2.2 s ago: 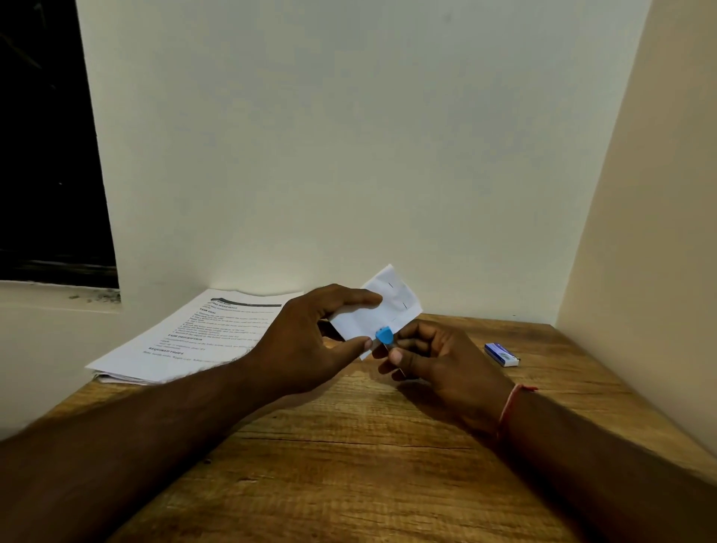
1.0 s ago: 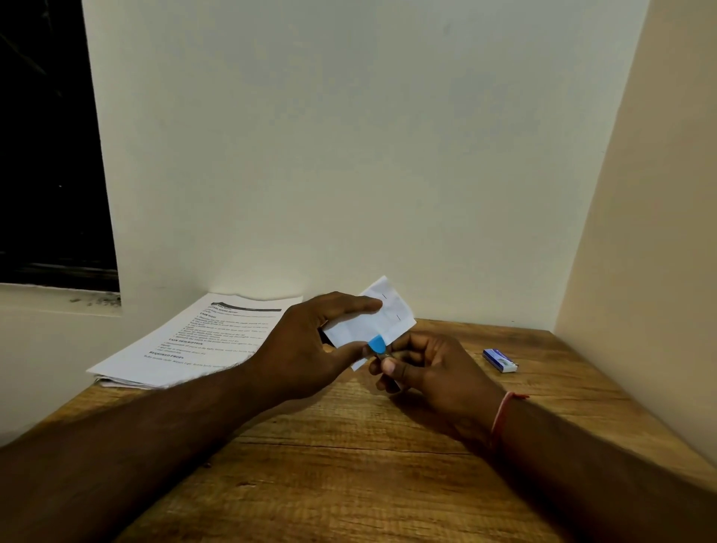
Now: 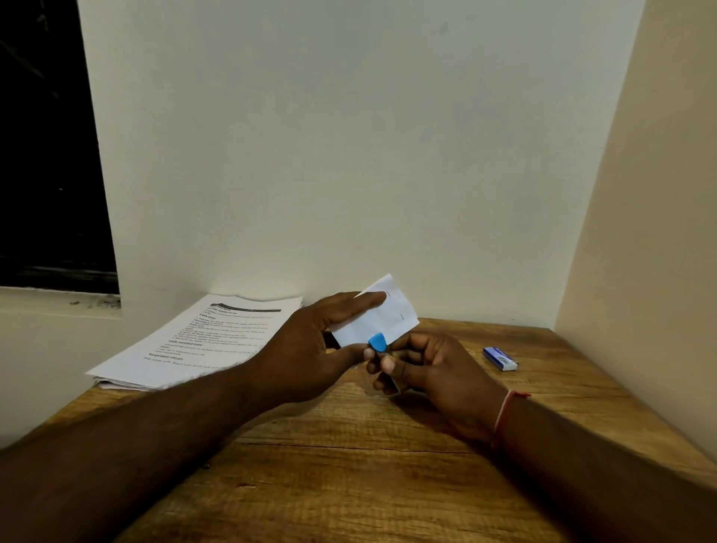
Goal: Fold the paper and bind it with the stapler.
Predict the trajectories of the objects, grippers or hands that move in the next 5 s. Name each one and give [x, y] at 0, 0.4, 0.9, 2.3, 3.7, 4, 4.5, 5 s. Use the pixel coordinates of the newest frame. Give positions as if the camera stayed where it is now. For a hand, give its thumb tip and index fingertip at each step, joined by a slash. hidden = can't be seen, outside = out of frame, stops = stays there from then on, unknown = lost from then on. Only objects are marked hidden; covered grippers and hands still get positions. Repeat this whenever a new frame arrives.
small folded white paper: [375, 317] [375, 315] [373, 319] [360, 317] [376, 305] [373, 307] [374, 307] [375, 317]
blue and metal stapler: [385, 358] [386, 354] [388, 354] [398, 378] [412, 381] stops
left hand: [370, 347]/[379, 290] [368, 345]/[377, 291] [375, 343]/[373, 301] [357, 337]/[361, 286] unknown
right hand: [388, 365]/[379, 355] [388, 357]/[381, 350] [387, 362]/[385, 357] [386, 386]/[387, 363] [362, 344]/[383, 314] [377, 332]/[378, 319] [384, 330]/[379, 329] [382, 340]/[378, 336]

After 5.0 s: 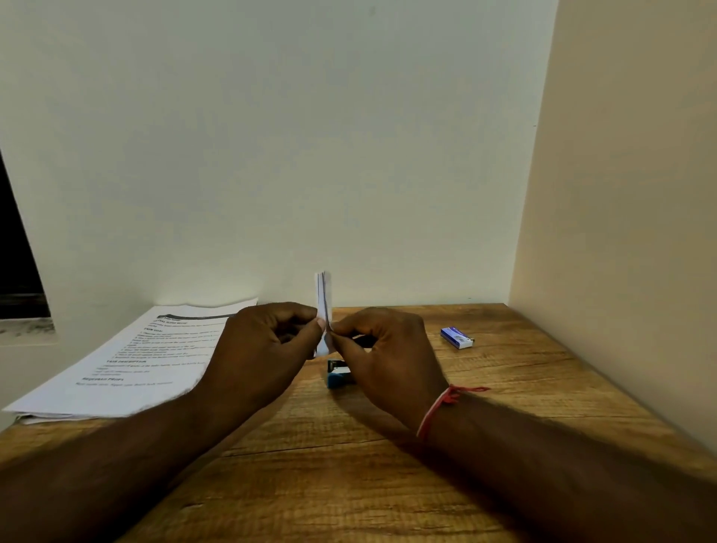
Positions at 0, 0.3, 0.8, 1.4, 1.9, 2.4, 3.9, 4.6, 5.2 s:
small folded white paper: [324, 312] [323, 313] [328, 317] [334, 324] [339, 328] [332, 307] [306, 293] [315, 297] [320, 305]
blue and metal stapler: [343, 374] [343, 374] [343, 374] [343, 374] [343, 374] [343, 374] [338, 344] [334, 349] [333, 353]
left hand: [317, 321]/[325, 326] [318, 320]/[326, 327] [323, 319]/[330, 320] [331, 330]/[338, 332] [334, 328]/[339, 332] [325, 331]/[311, 261] [301, 318]/[304, 291] [310, 327]/[312, 294] [309, 320]/[314, 296]
right hand: [333, 334]/[329, 331] [327, 334]/[324, 331] [346, 327]/[341, 337] [341, 312]/[339, 322] [350, 311]/[347, 323] [374, 289]/[351, 306] [345, 347]/[341, 349] [342, 351]/[335, 350] [341, 356]/[330, 356]

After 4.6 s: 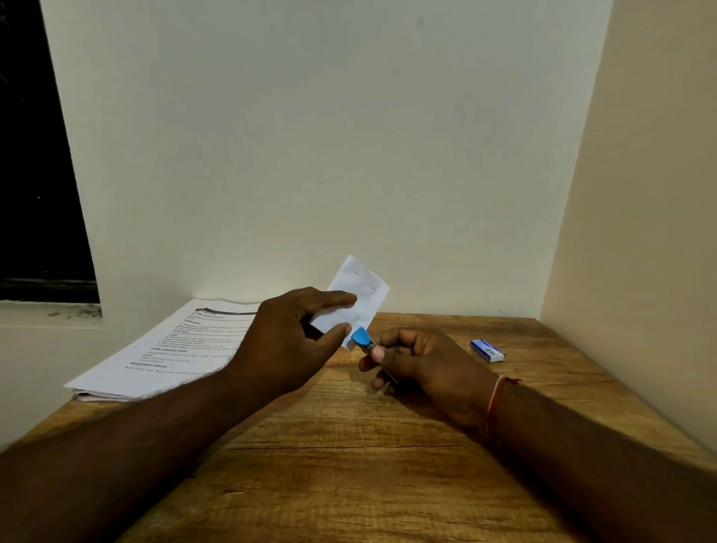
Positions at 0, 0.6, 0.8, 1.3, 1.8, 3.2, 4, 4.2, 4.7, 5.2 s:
small folded white paper: [352, 299] [357, 308] [357, 309] [357, 312] [355, 310] [355, 311] [370, 293] [368, 293] [355, 304] [370, 313]
blue and metal stapler: [373, 352] [370, 356] [368, 358] [366, 359] [374, 352] [386, 371] [392, 374] stops
left hand: [345, 328]/[349, 297] [346, 322]/[351, 298] [347, 322]/[354, 300] [346, 322]/[350, 298] [367, 332]/[346, 274] [339, 310]/[326, 298] [363, 335]/[366, 316] [361, 339]/[365, 312] [357, 336]/[357, 331] [361, 339]/[361, 337]
right hand: [376, 354]/[367, 354] [374, 360]/[362, 359] [374, 361]/[363, 361] [374, 360]/[368, 366] [377, 355]/[372, 360] [372, 370]/[377, 345] [372, 331]/[370, 306] [371, 331]/[370, 306] [364, 341]/[363, 319] [375, 336]/[370, 342]

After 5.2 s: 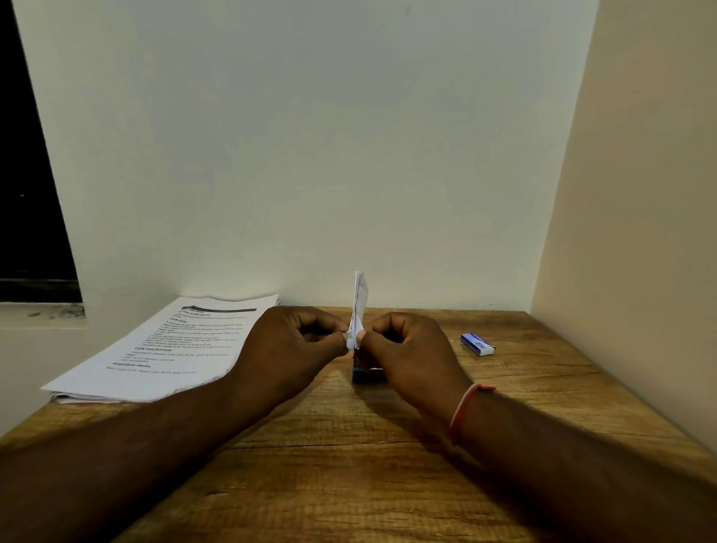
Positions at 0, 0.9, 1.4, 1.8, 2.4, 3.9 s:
small folded white paper: [357, 310] [349, 310] [362, 301] [364, 300] [359, 303] [342, 323]
left hand: [349, 336]/[349, 334] [343, 327]/[349, 333] [328, 311]/[340, 318] [334, 331]/[339, 312] [332, 321]/[343, 314] [306, 284]/[326, 302]
right hand: [363, 332]/[358, 338] [363, 338]/[364, 344] [373, 326]/[376, 321] [372, 325]/[376, 318] [368, 328]/[373, 319] [365, 338]/[362, 331]

